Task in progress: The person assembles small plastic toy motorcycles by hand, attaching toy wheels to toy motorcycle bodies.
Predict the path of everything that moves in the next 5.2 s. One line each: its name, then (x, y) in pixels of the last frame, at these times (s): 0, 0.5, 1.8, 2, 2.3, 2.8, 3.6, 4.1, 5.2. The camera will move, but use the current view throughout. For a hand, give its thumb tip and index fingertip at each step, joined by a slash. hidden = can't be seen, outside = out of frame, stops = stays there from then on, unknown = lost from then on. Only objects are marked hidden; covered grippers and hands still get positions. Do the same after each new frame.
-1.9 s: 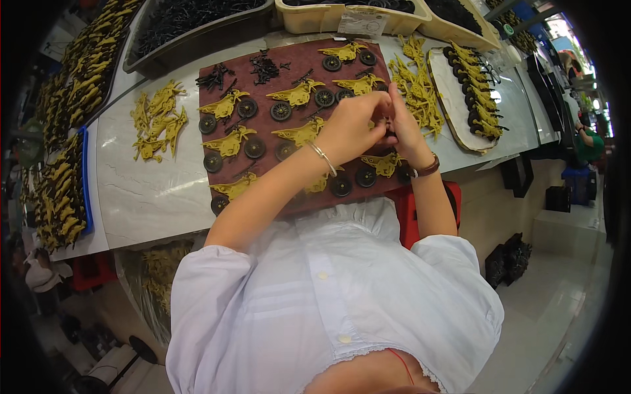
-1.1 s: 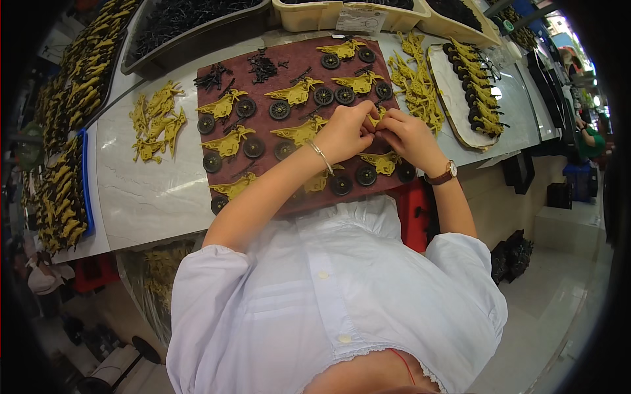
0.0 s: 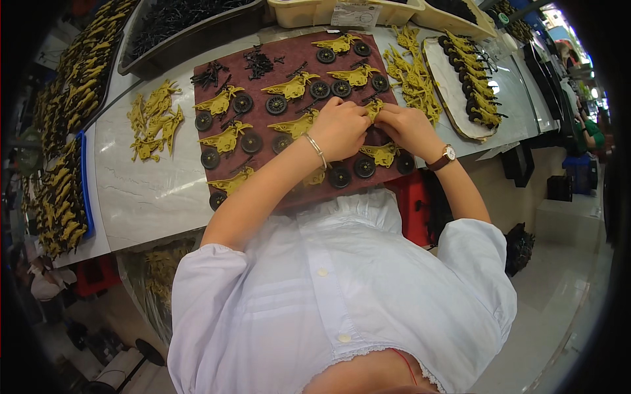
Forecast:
yellow motorcycle body half: hidden hidden hidden hidden hidden hidden (413, 83) (417, 100) (385, 161)
small black toy handlebar: hidden (400, 147) (391, 147) (392, 143) (386, 140) (382, 138) (399, 138) (399, 129) (391, 144)
left hand: (361, 131)/(365, 127) (389, 153)/(393, 137) (390, 156)/(389, 145) (384, 162)/(387, 150) (378, 173)/(384, 160) (371, 175)/(378, 159) (364, 153)/(356, 141) (371, 133)/(376, 133) (367, 154)/(374, 146)
right hand: (383, 126)/(379, 122) (426, 100)/(386, 96) (398, 147)/(400, 136) (402, 152)/(403, 141) (395, 167)/(393, 162) (390, 165)/(389, 163) (407, 88)/(421, 79) (428, 126)/(432, 107) (407, 186)/(406, 165)

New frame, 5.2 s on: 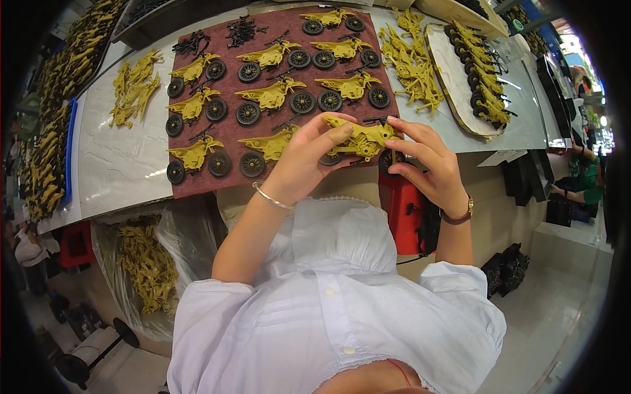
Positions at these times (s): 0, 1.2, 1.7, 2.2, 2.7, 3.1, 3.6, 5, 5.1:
yellow toy motorcycle: (361, 144) (359, 120) (368, 135) (362, 146) (358, 162) (368, 171) (369, 162) (369, 125) (369, 125)
yellow motorcycle body half: (365, 138) (362, 118) (371, 132) (366, 145) (360, 162) (368, 174) (368, 168) (371, 124) (371, 124)
small black toy handlebar: (375, 120) (394, 124) (398, 152) (394, 160) (388, 163) (375, 162) (346, 166) (381, 112) (381, 112)
left hand: (342, 127)/(354, 121) (349, 149)/(347, 137) (351, 159)/(350, 151) (347, 144)/(343, 123) (345, 159)/(342, 132) (356, 187)/(359, 157) (365, 186)/(368, 156) (239, 148)/(235, 134) (240, 147)/(237, 137)
right hand: (391, 172)/(390, 144) (381, 140)/(380, 122) (374, 163)/(374, 139) (367, 172)/(370, 147) (366, 181)/(372, 153) (370, 185)/(383, 151) (383, 177)/(388, 150) (411, 80)/(428, 75) (410, 80)/(427, 74)

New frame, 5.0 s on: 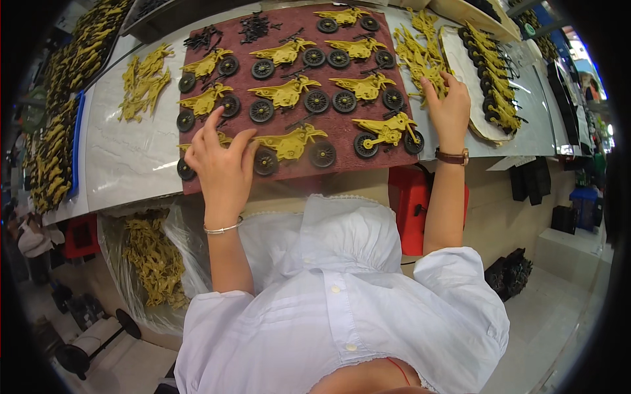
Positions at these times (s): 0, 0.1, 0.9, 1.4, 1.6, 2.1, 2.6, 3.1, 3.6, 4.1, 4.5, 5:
yellow toy motorcycle: (292, 144) (292, 144) (298, 140) (297, 149) (297, 153) (308, 157) (323, 165) (329, 140) (338, 143) (342, 141) (340, 143) (328, 162)
yellow motorcycle body half: (435, 86) (435, 84) (396, 79) (301, 143) (303, 147) (313, 153) (328, 162) (336, 136) (343, 140) (347, 139) (345, 141) (332, 159)
left hand: (251, 145)/(247, 131) (252, 144)/(249, 133) (258, 131)/(278, 125) (247, 134)/(273, 126) (247, 134)/(279, 130) (296, 157)/(291, 137) (306, 166)/(307, 140) (323, 166)/(321, 151) (311, 155)/(312, 141) (316, 157)/(318, 144) (320, 167)/(322, 160) (296, 156)/(296, 140)
right hand: (425, 82)/(442, 77) (424, 81)/(441, 76) (409, 101)/(421, 87) (330, 155)/(329, 136) (328, 156)/(325, 138) (332, 163)/(330, 144) (343, 167)/(342, 149) (360, 150)/(354, 130) (364, 158)/(360, 134) (365, 162)/(366, 138) (363, 164)/(363, 138) (346, 185)/(348, 154)

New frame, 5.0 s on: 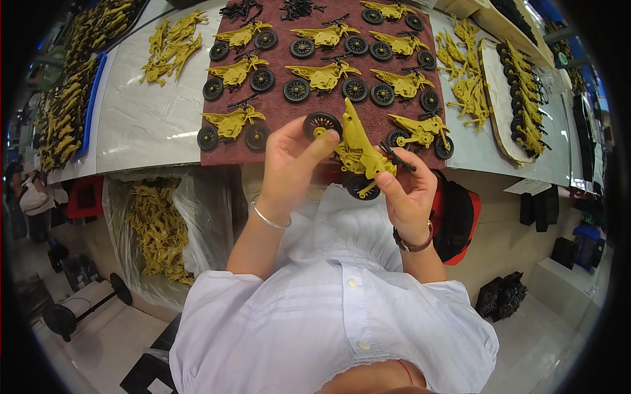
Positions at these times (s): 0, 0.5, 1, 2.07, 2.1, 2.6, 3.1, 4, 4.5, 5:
yellow toy motorcycle: (360, 154) (357, 166) (370, 179) (375, 166) (374, 162) (297, 120) stops
yellow toy motorcycle: (323, 77) (323, 77) (323, 77) (323, 77) (323, 77) (323, 77) (324, 78) (363, 94) (371, 130) (377, 136)
yellow motorcycle body half: (362, 152) (358, 164) (370, 182) (373, 170) (373, 166) (296, 117) stops
yellow motorcycle body half: hidden hidden hidden hidden hidden (468, 98) (470, 94) (417, 92) (376, 125) (379, 132)
left hand: (332, 143)/(334, 126) (336, 158)/(330, 131) (360, 204)/(360, 177) (372, 195)/(373, 154) (373, 189)/(371, 148) (333, 107)/(324, 91) (299, 75)/(289, 64) (330, 73)/(350, 74) (330, 91)/(363, 101) (371, 133)/(377, 115)
right hand: (377, 180)/(383, 149) (367, 186)/(376, 150) (369, 192)/(389, 145) (385, 179)/(393, 156) (386, 175)/(394, 150) (453, 101)/(472, 98) (463, 100)/(477, 102) (428, 121)/(440, 99) (405, 141)/(407, 118) (403, 147)/(400, 124)

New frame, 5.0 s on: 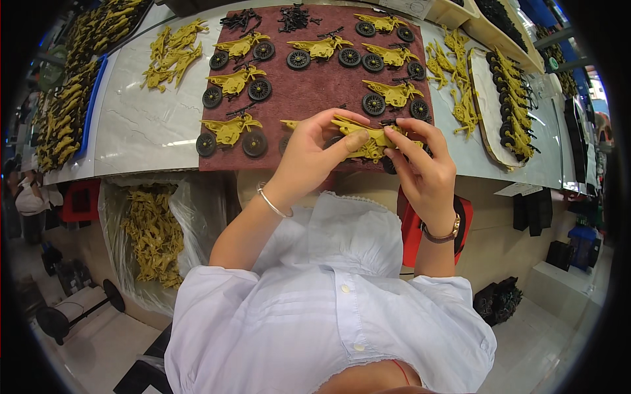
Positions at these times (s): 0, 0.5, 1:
yellow toy motorcycle: (367, 144) (374, 149) (380, 149)
yellow motorcycle body half: (369, 140) (376, 146) (382, 146)
right hand: (392, 154)/(389, 132) (396, 160)/(398, 140) (404, 153)/(421, 127)

